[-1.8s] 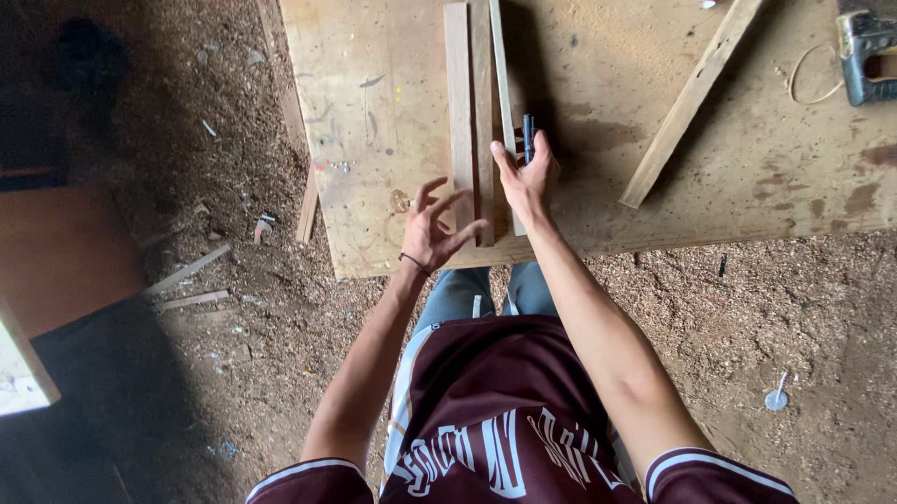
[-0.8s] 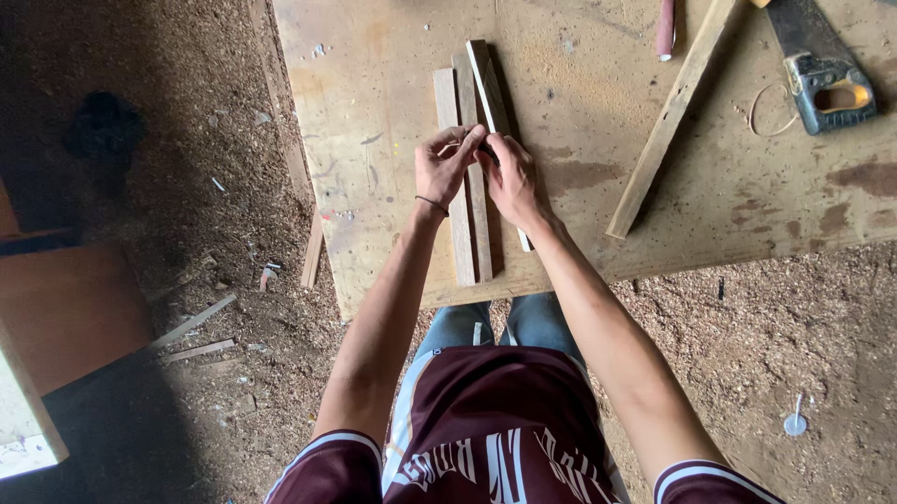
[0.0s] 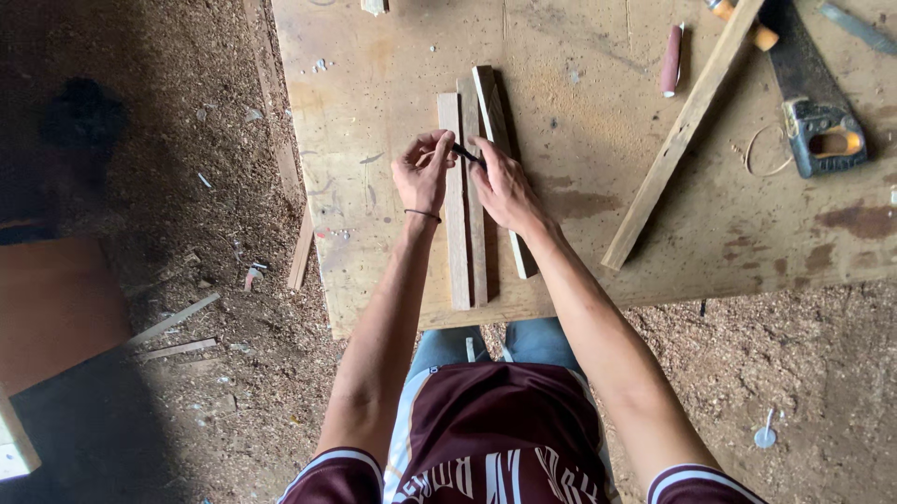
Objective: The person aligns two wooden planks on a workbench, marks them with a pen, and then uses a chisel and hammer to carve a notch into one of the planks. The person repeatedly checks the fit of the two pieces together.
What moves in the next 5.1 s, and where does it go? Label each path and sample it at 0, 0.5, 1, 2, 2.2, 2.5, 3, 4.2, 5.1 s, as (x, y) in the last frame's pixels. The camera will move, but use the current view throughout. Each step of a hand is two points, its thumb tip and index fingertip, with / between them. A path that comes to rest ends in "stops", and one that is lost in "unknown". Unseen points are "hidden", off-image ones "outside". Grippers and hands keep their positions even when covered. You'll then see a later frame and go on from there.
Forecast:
pair of short wooden planks: (464, 199) (464, 199) (464, 199) (464, 199) (464, 199) (464, 199) (464, 199) (446, 182) (419, 165)
long wooden plank: (683, 129) (683, 129) (683, 129) (688, 60) (683, 62) (630, 42) (611, 10) (631, 9) (631, 9)
chisel with wooden handle: (732, 13) (732, 13) (732, 13) (732, 13) outside outside outside (497, 47) (541, 31)
blue pen: (468, 155) (534, 132) (652, 89) (777, 16) (782, 20) (758, 28) outside (542, 70) (476, 80)
dark blue pen cap: (458, 150) (524, 127) (637, 76) (777, 5) (783, 9) (759, 17) outside (538, 63) (470, 75)
left hand: (447, 135)/(447, 133) (514, 113)/(512, 111) (650, 76)/(640, 75) (703, 115)/(693, 96) (684, 113)/(681, 94) (656, 98)/(645, 80) (636, 79)/(618, 68) (475, 171)/(429, 150) (436, 170)/(386, 142)
right hand: (475, 165)/(473, 135) (532, 135)/(533, 131) (658, 94)/(662, 92) (743, 43)/(776, 26) (746, 40)/(779, 32) (721, 54)/(752, 41) (722, 4)/(743, 18) (533, 85)/(550, 81) (470, 115)/(476, 78)

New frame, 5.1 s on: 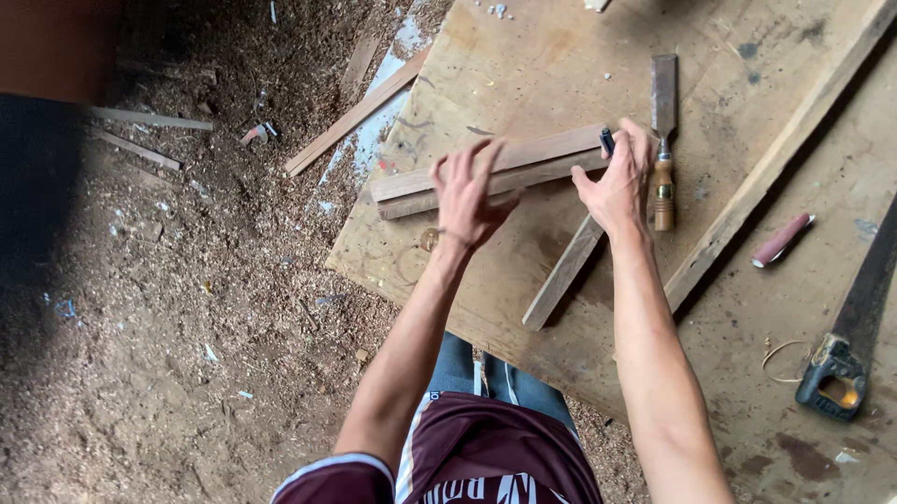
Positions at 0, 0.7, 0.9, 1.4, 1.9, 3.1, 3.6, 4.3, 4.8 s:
pair of short wooden planks: (498, 171) (499, 161) (511, 168) (512, 172) (545, 70) (546, 117) (542, 117) (532, 110) (528, 121)
blue pen: (607, 146) (603, 126) (599, 186) (576, 203) (602, 122) (617, 151) (622, 136) (638, 136) (616, 167)
dark blue pen cap: (605, 137) (605, 115) (614, 156) (606, 189) (617, 100) (637, 128) (631, 117) (647, 119) (627, 151)
left hand: (517, 196)/(496, 143) (427, 212)/(393, 154) (503, 207)/(481, 131) (527, 199)/(517, 141) (543, 167)/(510, 99) (527, 158)/(541, 111) (519, 148)/(533, 114) (509, 130)/(533, 93) (529, 170)/(540, 105)
right hand: (577, 168)/(609, 145) (571, 137)/(590, 144) (576, 169)/(594, 172) (555, 171)/(587, 185) (523, 120)/(570, 128) (537, 169)/(587, 131) (539, 163)/(592, 136) (554, 159)/(611, 147) (539, 176)/(572, 152)

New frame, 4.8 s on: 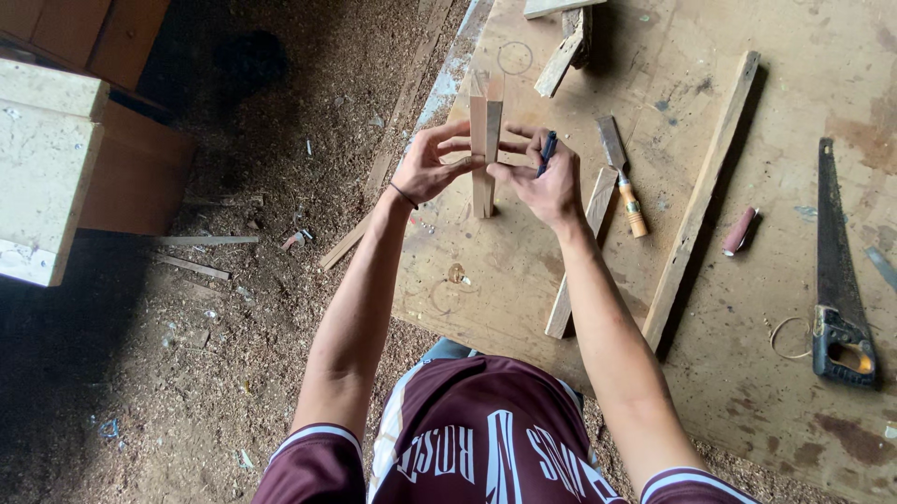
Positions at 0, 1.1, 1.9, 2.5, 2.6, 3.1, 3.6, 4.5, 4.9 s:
pair of short wooden planks: (485, 146) (488, 146) (488, 147) (457, 188) (456, 202) (457, 259) (459, 253) (458, 263) (457, 262)
blue pen: (545, 154) (531, 150) (531, 147) (497, 171) (495, 183) (484, 226) (484, 218) (490, 235) (469, 229)
dark blue pen cap: (549, 141) (530, 138) (530, 135) (494, 163) (491, 176) (478, 223) (478, 211) (483, 232) (465, 231)
left hand: (485, 162)/(487, 123) (495, 174)/(496, 139) (493, 174)/(493, 143) (471, 213)/(464, 188) (469, 224)/(459, 196) (477, 270)/(462, 251) stops
right hand: (493, 169)/(513, 149) (486, 172)/(497, 148) (483, 173)/(493, 149) (460, 213)/(480, 189) (463, 228)/(462, 201) (469, 275)/(478, 256) (467, 264)/(469, 254) (473, 273)/(476, 272) (456, 280)/(465, 259)

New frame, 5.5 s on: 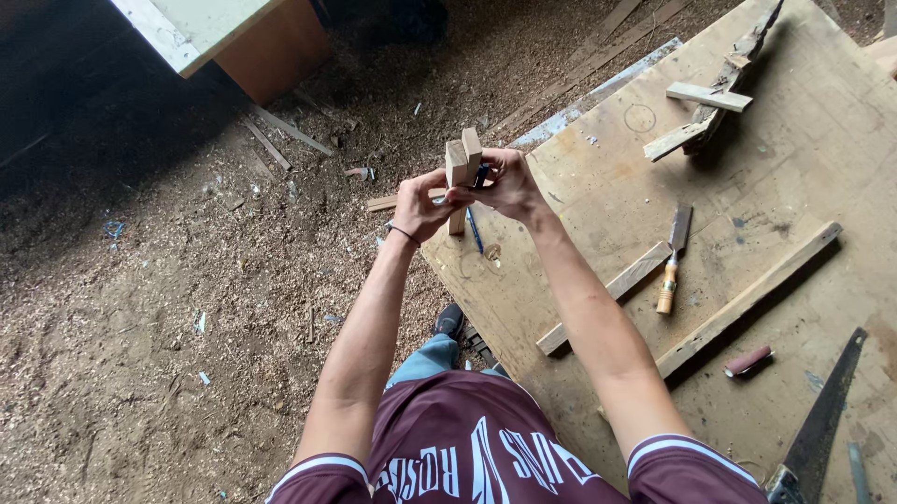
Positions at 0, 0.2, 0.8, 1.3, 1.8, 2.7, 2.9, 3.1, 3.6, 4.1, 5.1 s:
pair of short wooden planks: (461, 176) (461, 173) (463, 174) (485, 175) (517, 169) (540, 168) (517, 158) (511, 153) (517, 173) (559, 194) (552, 222)
blue pen: (475, 230) (475, 230) (475, 230) (475, 230) (475, 230) (475, 230) (475, 230) (475, 230) (475, 230) (475, 230) (523, 202)
dark blue pen cap: (482, 175) (482, 172) (500, 187) (510, 199) (527, 190) (532, 227) (526, 232) (526, 234) (524, 239) stops
left hand: (470, 199)/(467, 175) (471, 198)/(468, 172) (472, 198)/(471, 171) (488, 199)/(486, 171) (509, 194)/(507, 161) (521, 200)/(506, 184) (516, 183)/(494, 173) (516, 173)/(509, 159) (526, 165)/(522, 161) (467, 225)/(485, 219) (519, 204)/(523, 208)
right hand: (451, 193)/(463, 178) (454, 190)/(461, 169) (470, 194)/(474, 175) (489, 207)/(495, 198) (516, 195)/(509, 194) (521, 232)/(529, 226) (517, 238)/(525, 230) (518, 239)/(530, 228) (508, 241)/(517, 226) (536, 231)/(554, 235) (533, 254)/(561, 253)

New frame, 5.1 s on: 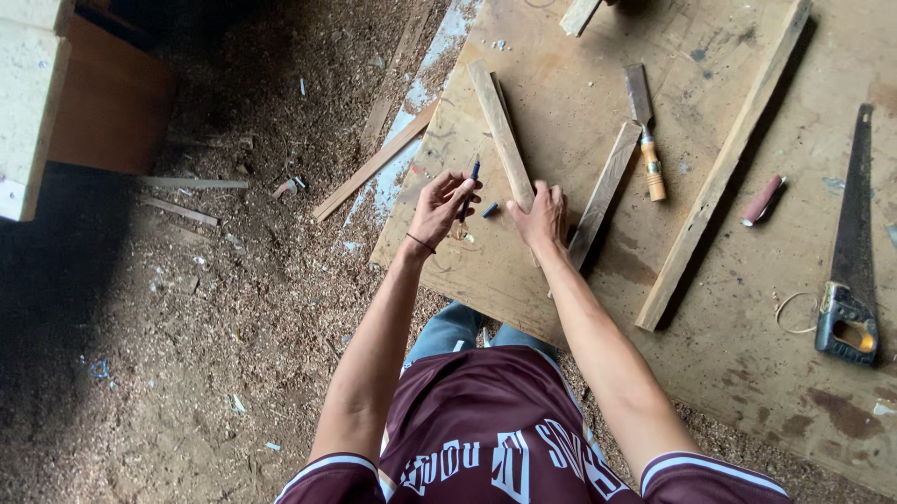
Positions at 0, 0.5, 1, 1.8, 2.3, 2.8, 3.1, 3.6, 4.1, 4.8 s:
blue pen: (469, 189) (524, 179) (547, 187) (577, 216) (619, 254) (621, 226) (627, 226) (661, 244) (655, 231) (359, 243)
dark blue pen cap: (491, 210) hidden hidden (479, 209) (550, 219) (592, 197) (600, 198) (605, 211) hidden hidden
left hand: (468, 184)/(474, 181) (509, 167)/(526, 169) (527, 177)/(540, 184) (484, 212)/(484, 201) (541, 203)/(550, 206) (571, 183)/(578, 179) (582, 182)/(587, 177) (598, 190)/(606, 182) (583, 199)/(602, 204) (383, 235)/(404, 234)
right hand: (509, 205)/(536, 187) (529, 168)/(525, 158) (548, 183)/(554, 172) (590, 203)/(585, 191) (622, 217)/(619, 212) (598, 228)/(592, 215) (600, 227)/(596, 217) (653, 224)/(656, 212) (665, 223)/(664, 204) (390, 212)/(385, 204)

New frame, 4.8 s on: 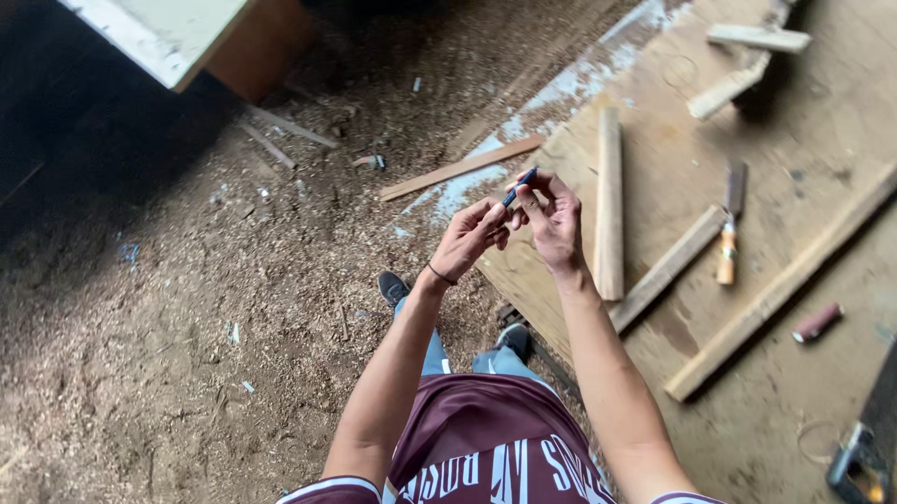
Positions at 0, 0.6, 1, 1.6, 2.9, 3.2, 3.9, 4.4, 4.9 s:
blue pen: (514, 192) (294, 165) (255, 139) (257, 100) (74, 19) outside (374, 24) (493, 67) (521, 95)
dark blue pen cap: hidden (297, 206) (265, 181) (283, 142) (92, 45) (162, 46) (344, 50) (489, 54) (526, 81)
left hand: (496, 210)/(510, 219) (284, 180)/(299, 198) (250, 156)/(265, 172) (265, 120)/(278, 140) (100, 56)/(104, 50) (95, 11)/(111, 14) (359, 45)/(371, 53) (483, 37)/(493, 37) (528, 65)/(537, 64)
right hand: (520, 191)/(517, 184) (285, 154)/(287, 150) (241, 125)/(237, 114) (230, 77)/(233, 69) (37, 3)/outside outside (356, 15)/(364, 14) (479, 83)/(475, 85) (509, 103)/(512, 105)

